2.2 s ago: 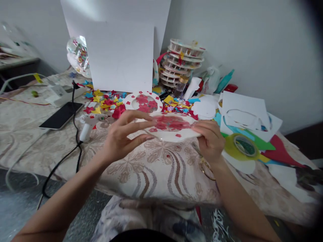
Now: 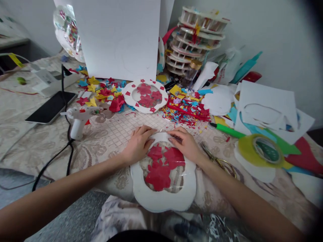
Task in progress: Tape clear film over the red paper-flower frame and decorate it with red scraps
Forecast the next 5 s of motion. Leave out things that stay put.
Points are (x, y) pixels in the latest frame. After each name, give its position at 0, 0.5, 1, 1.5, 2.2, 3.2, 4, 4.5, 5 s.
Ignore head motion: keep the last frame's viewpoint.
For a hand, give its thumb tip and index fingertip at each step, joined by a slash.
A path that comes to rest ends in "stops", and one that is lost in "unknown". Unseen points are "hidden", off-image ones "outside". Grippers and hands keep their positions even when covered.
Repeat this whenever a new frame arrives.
left hand: (153, 140)/(158, 132) (152, 141)/(161, 137) (153, 144)/(162, 137) (154, 140)/(160, 135) (156, 143)/(156, 133) (157, 144)/(158, 136) (156, 144)/(161, 136) (159, 149)/(159, 145) (161, 150)/(159, 145)
right hand: (169, 138)/(165, 134) (169, 147)/(163, 137) (167, 149)/(163, 135) (169, 131)/(163, 130) (168, 129)/(165, 127) (166, 145)/(159, 136) (173, 148)/(165, 138) (180, 152)/(169, 142) (177, 154)/(172, 149)

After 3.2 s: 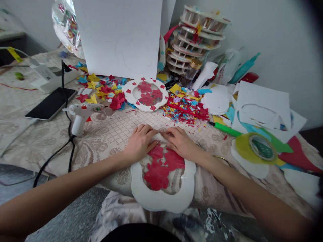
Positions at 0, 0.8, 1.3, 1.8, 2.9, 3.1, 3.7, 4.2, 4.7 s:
left hand: (157, 141)/(159, 134) (156, 141)/(161, 133) (160, 146)/(160, 142) (161, 147)/(159, 143) (150, 137)/(154, 134) (145, 136)/(148, 134) (144, 143)/(149, 145) (144, 143)/(146, 140) (142, 150)/(142, 146)
right hand: (166, 143)/(159, 134) (173, 145)/(165, 136) (179, 149)/(169, 139) (177, 151)/(172, 146) (195, 161)/(185, 150) (195, 161)/(186, 148) (193, 164)/(185, 153) (208, 162)/(200, 153) (204, 184)/(195, 172)

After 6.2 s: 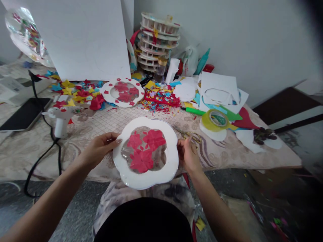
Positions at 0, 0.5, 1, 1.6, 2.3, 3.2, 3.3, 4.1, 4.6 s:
white flower-shaped frame with clear film and red paper flowers: (146, 152) (146, 152) (149, 150) (154, 161) (152, 147) (154, 141) (155, 140) (151, 132) (144, 122)
left hand: (124, 142)/(122, 140) (123, 143)/(123, 140) (121, 136)/(126, 135) (135, 128)/(143, 122) (127, 139)/(129, 140) (116, 146)/(123, 145) (117, 146)/(124, 140) (127, 151)/(132, 145) (124, 145)/(125, 144)
right hand: (184, 138)/(177, 151) (175, 136)/(177, 147) (172, 139)/(171, 141) (173, 139)/(172, 139) (173, 136)/(174, 137) (177, 136)/(178, 138) (178, 137)/(179, 140) (178, 130)/(175, 132) (158, 150)/(155, 153)

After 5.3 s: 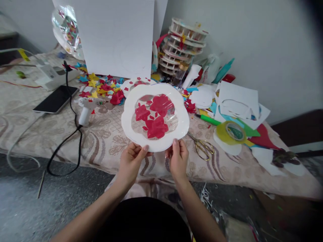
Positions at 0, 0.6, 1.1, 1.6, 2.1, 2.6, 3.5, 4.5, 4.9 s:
white flower-shaped frame with clear film and red paper flowers: (155, 117) (152, 120) (152, 121) (158, 123) (161, 132) (159, 152) (153, 141) stops
gold-handled scissors: (201, 146) (201, 146) (201, 146) (201, 146) (201, 146) (202, 141) (203, 137) (207, 136) (207, 136)
left hand: (149, 146)/(148, 144) (151, 149)/(148, 147) (152, 150)/(147, 144) (137, 142)/(136, 135) (133, 122)/(137, 115) (134, 125)/(136, 126) (135, 129)/(135, 129) (144, 115)/(144, 119) (144, 115)/(145, 118)
right hand: (177, 141)/(172, 148) (183, 139)/(171, 145) (173, 140)/(170, 148) (179, 138)/(178, 144) (186, 134)/(185, 138) (176, 129)/(172, 134) (207, 144)/(205, 135) (169, 121)/(161, 117) (169, 122)/(161, 115)

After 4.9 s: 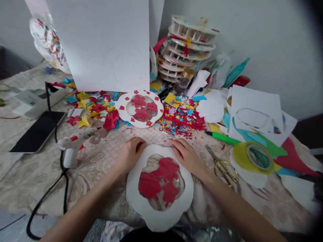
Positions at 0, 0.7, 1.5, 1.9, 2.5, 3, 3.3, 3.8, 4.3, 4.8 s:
left hand: (145, 144)/(146, 145) (143, 141)/(142, 145) (143, 143)/(142, 147) (139, 142)/(139, 145) stops
right hand: (176, 149)/(166, 142) (180, 148)/(177, 150) (180, 147)/(175, 146) (184, 146)/(178, 144) (194, 136)/(191, 135) (188, 131)/(180, 129) (190, 131)/(181, 127) (189, 131)/(181, 123) (198, 132)/(190, 130) (205, 130)/(197, 122)

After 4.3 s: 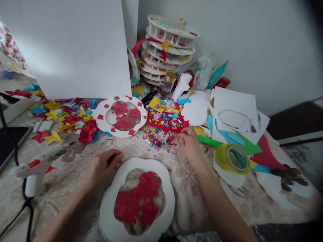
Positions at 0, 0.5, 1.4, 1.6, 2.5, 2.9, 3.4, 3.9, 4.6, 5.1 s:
right hand: (182, 138)/(175, 137) (189, 136)/(181, 127) (196, 134)/(188, 127) (196, 134)/(189, 129) (182, 135)/(178, 132) (169, 142)/(162, 140) (179, 137)/(171, 133) (181, 136)/(175, 132) (176, 141)/(171, 136) (171, 145)/(166, 141)

